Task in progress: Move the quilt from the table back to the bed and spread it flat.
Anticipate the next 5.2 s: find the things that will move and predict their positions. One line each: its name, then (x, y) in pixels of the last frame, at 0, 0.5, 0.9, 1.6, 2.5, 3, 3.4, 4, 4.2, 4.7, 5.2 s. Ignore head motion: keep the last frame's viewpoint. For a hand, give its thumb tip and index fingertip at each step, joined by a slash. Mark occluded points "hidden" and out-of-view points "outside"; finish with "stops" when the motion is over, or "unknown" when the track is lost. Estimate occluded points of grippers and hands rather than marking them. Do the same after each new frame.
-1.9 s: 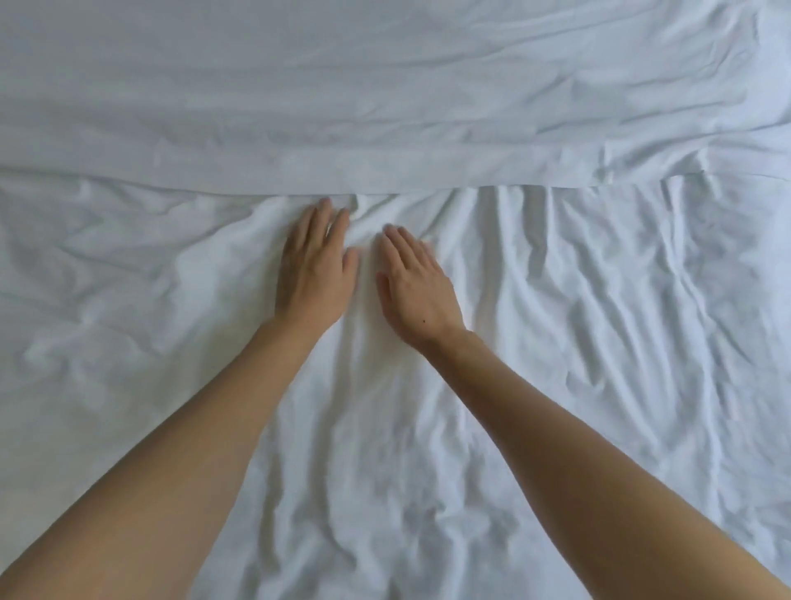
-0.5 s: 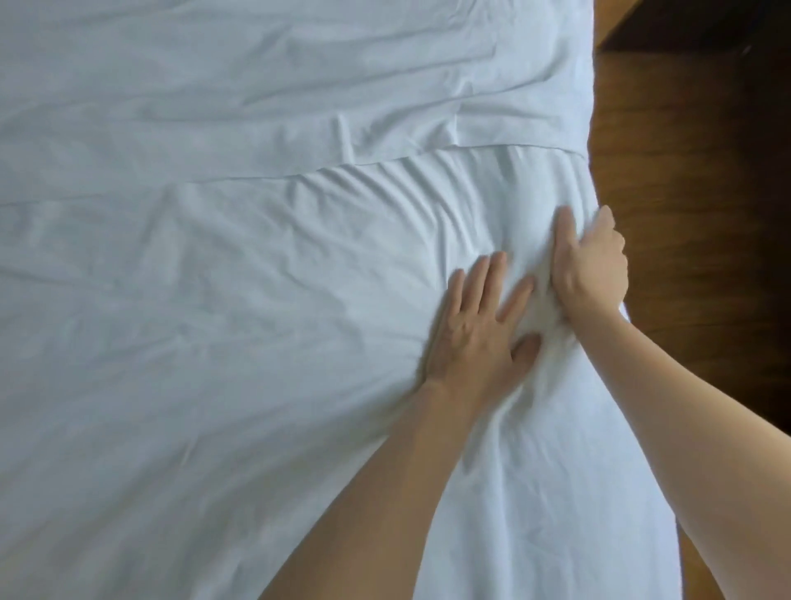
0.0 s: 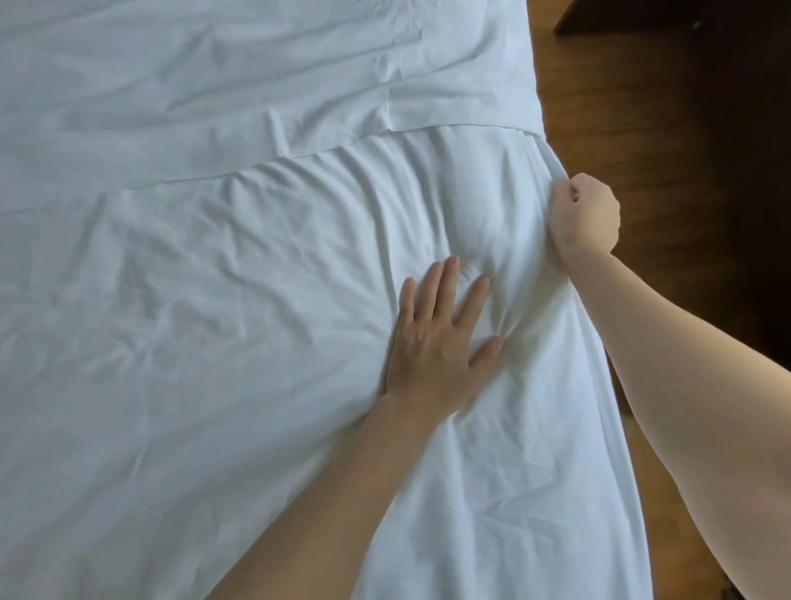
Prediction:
white quilt: (297, 285) (329, 264) (334, 291) (343, 442) (423, 484) (373, 462) (338, 481) outside outside outside outside
left hand: (491, 336)/(474, 277) (372, 222)/(344, 183) (523, 295)/(512, 244) (548, 565)/(546, 532) (519, 561)/(525, 502) outside/(580, 548) outside outside outside outside outside
right hand: (573, 187)/(573, 209) (603, 208)/(598, 229) (547, 172)/(557, 140) (615, 508)/(621, 484) (660, 565)/outside (679, 583)/outside (519, 524)/(530, 474) outside outside outside outside

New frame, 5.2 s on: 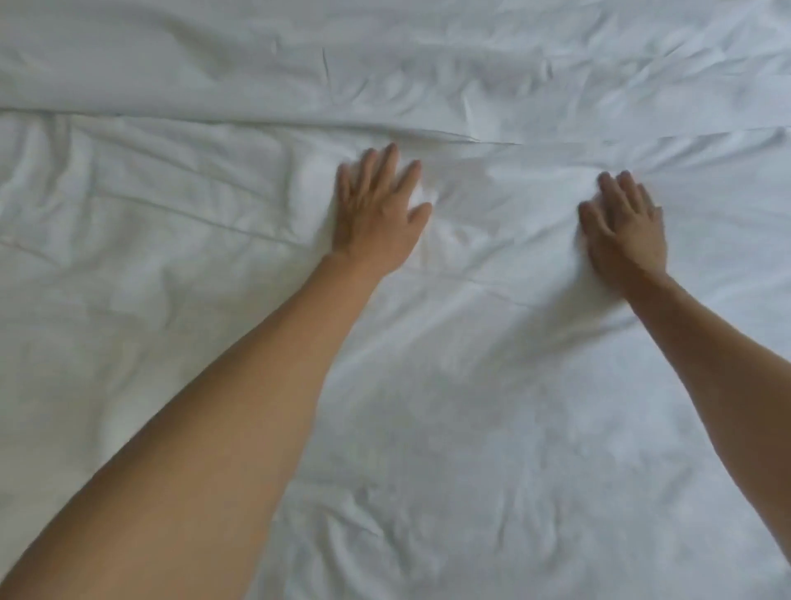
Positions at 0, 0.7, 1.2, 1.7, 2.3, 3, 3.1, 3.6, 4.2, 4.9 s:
white quilt: (395, 285) outside outside (142, 380) outside outside outside outside outside outside
left hand: (423, 208)/(413, 163) outside outside (144, 377)/(148, 325) outside outside outside outside outside outside
right hand: (583, 208)/(602, 178) outside outside (253, 342)/(300, 294) outside outside outside outside outside outside

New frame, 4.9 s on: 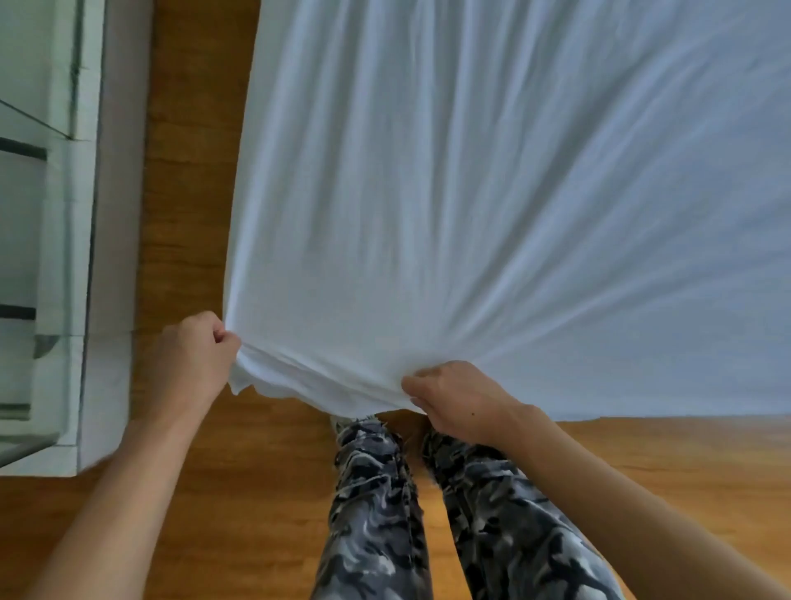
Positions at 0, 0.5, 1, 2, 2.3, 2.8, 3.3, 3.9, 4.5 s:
white quilt: (513, 210) (537, 151) (533, 72) outside outside outside outside (570, 16) (652, 48)
left hand: (229, 331)/(227, 349) (260, 244)/(239, 207) (370, 44)/(353, 9) outside outside outside outside outside (457, 257)/(424, 235)
right hand: (423, 389)/(427, 398) (510, 257)/(517, 233) (623, 45)/(659, 15) outside outside outside outside outside (485, 327)/(490, 290)

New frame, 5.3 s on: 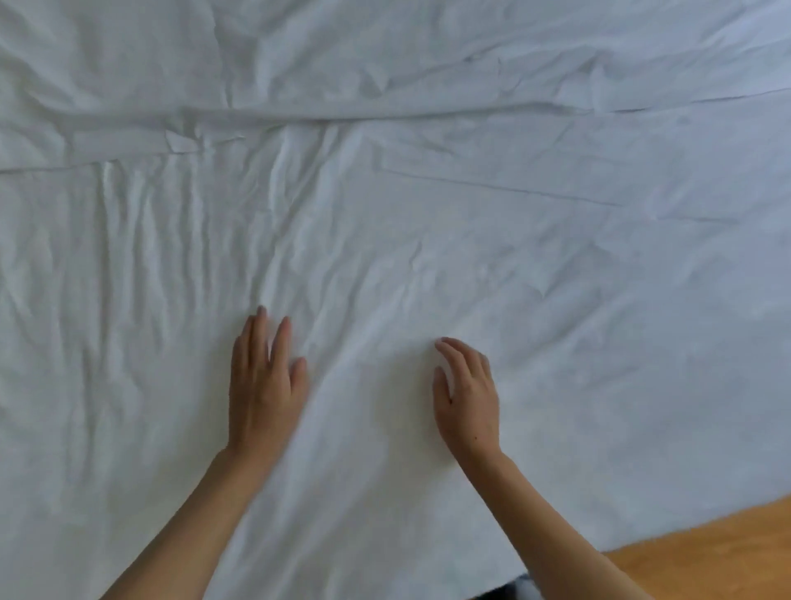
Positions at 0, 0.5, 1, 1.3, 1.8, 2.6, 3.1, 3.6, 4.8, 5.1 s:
white quilt: (395, 272) (441, 195) (419, 180) (416, 178) (424, 177) (416, 200) (345, 199) (314, 211) (573, 166) (597, 181)
left hand: (301, 359)/(288, 328) (345, 155)/(342, 126) (329, 92)/(320, 87) (326, 81)/(310, 70) (335, 88)/(326, 76) (330, 96)/(303, 66) (159, 170)/(141, 147) (143, 170)/(135, 170) (609, 145)/(612, 123) (606, 145)/(605, 118)
right hand: (444, 368)/(438, 344) (511, 146)/(506, 127) (501, 91)/(501, 73) (507, 67)/(513, 74) (514, 71)/(519, 87) (455, 97)/(465, 64) (502, 123)/(523, 98) (315, 189)/(302, 160) (724, 106)/(755, 98) (713, 130)/(728, 100)

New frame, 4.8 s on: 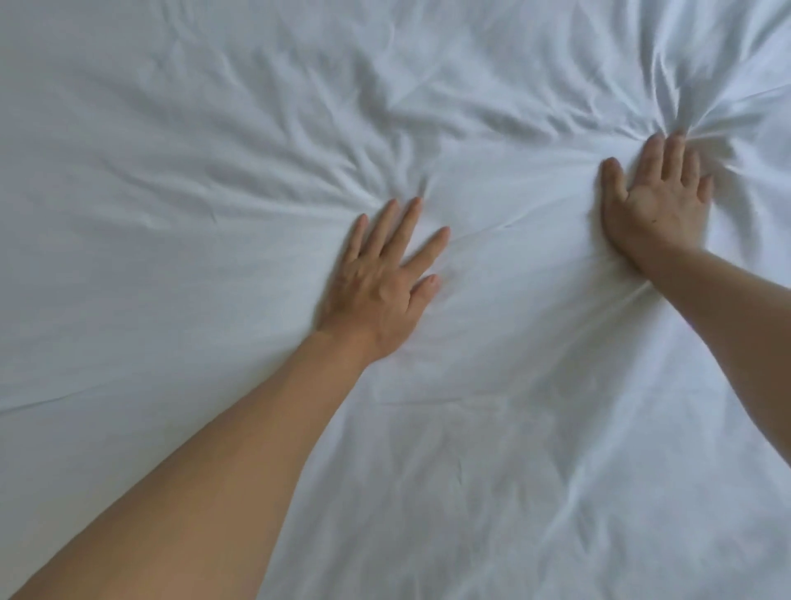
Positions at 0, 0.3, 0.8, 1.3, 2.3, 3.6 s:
white quilt: (395, 297) (429, 321) (423, 439) (462, 577) (754, 380) outside
left hand: (430, 272)/(436, 227) (428, 271)/(424, 220) (565, 585)/(553, 498) outside outside outside
right hand: (613, 164)/(663, 136) (601, 207)/(618, 153) (672, 398)/(704, 351) outside outside outside

